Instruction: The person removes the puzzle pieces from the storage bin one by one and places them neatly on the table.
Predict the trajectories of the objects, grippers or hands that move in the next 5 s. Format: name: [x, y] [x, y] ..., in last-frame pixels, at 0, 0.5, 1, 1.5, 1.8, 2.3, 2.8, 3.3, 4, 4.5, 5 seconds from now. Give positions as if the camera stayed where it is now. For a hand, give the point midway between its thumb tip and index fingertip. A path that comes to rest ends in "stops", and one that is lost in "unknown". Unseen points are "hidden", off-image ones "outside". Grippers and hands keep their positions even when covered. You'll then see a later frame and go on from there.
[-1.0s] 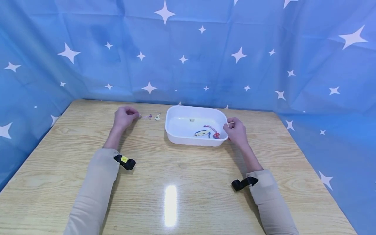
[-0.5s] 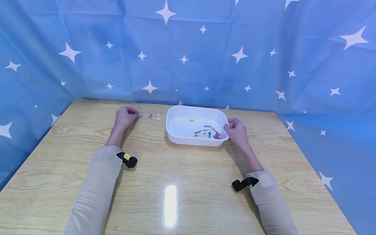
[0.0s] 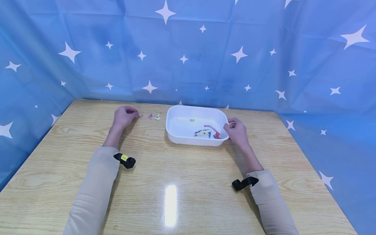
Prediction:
large cream and blue puzzle piece: [203, 133] [203, 133] [203, 133] [203, 133] [203, 133] [203, 133] [205, 134] [209, 133] [203, 113] [186, 103] [164, 100]
left hand: [142, 112] [150, 107] [171, 109] [192, 118] [200, 124] [206, 129] [205, 134] [206, 134] [200, 117] [184, 109] [162, 105]

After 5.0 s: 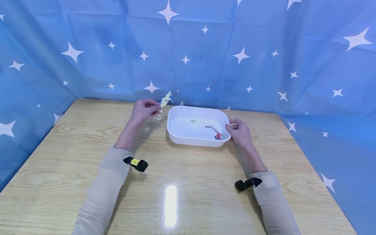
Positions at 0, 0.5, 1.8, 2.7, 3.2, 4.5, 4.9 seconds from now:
large cream and blue puzzle piece: [166, 100] [142, 106] [135, 114] stops
left hand: [164, 106] [140, 112] [142, 111] [188, 114] [197, 117] [198, 126] [198, 125]

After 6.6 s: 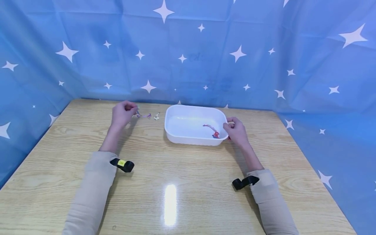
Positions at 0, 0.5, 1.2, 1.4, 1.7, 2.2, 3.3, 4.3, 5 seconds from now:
tiny pale green puzzle piece: [137, 109] [124, 117] stops
left hand: [141, 107] [127, 114] [124, 113] [124, 111] [131, 107] [155, 106] [199, 119] [212, 128] [210, 131]

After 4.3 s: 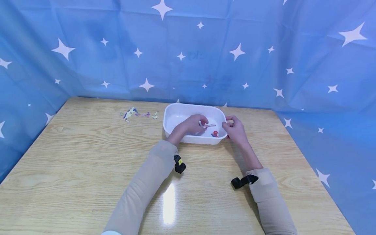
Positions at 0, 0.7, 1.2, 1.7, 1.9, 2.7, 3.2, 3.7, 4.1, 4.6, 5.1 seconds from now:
long thin pink puzzle piece: [209, 125] [204, 131] [204, 122] [197, 111] [192, 110] [159, 109] [158, 122] [157, 124] stops
left hand: [211, 127] [208, 130] [208, 124] [203, 113] [199, 111] [165, 110] [161, 124] [160, 125] [160, 120] [178, 113] [202, 121]

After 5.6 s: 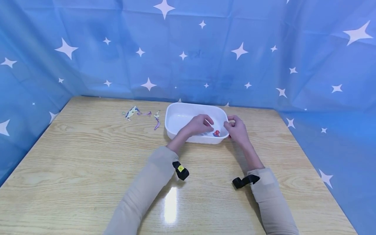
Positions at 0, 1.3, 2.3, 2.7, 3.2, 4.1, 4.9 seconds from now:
red and blue puzzle piece: [217, 133] hidden hidden [216, 134] [211, 124] [170, 115] [151, 121]
left hand: [218, 127] [226, 137] [223, 137] [223, 135] [215, 121] [173, 111] [152, 120]

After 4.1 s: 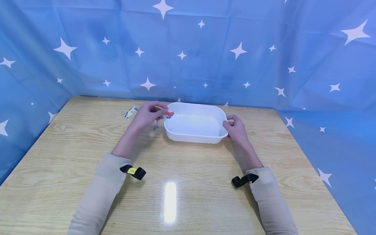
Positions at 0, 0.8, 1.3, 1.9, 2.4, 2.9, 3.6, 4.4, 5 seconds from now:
red and blue puzzle piece: [169, 114] [151, 121] [148, 123] stops
small cream and dark puzzle piece: hidden hidden hidden hidden hidden hidden hidden [201, 134] [200, 125]
left hand: [172, 110] [151, 119] [149, 121] [152, 115] [174, 116] [198, 130] [213, 136] [210, 133] [207, 122]

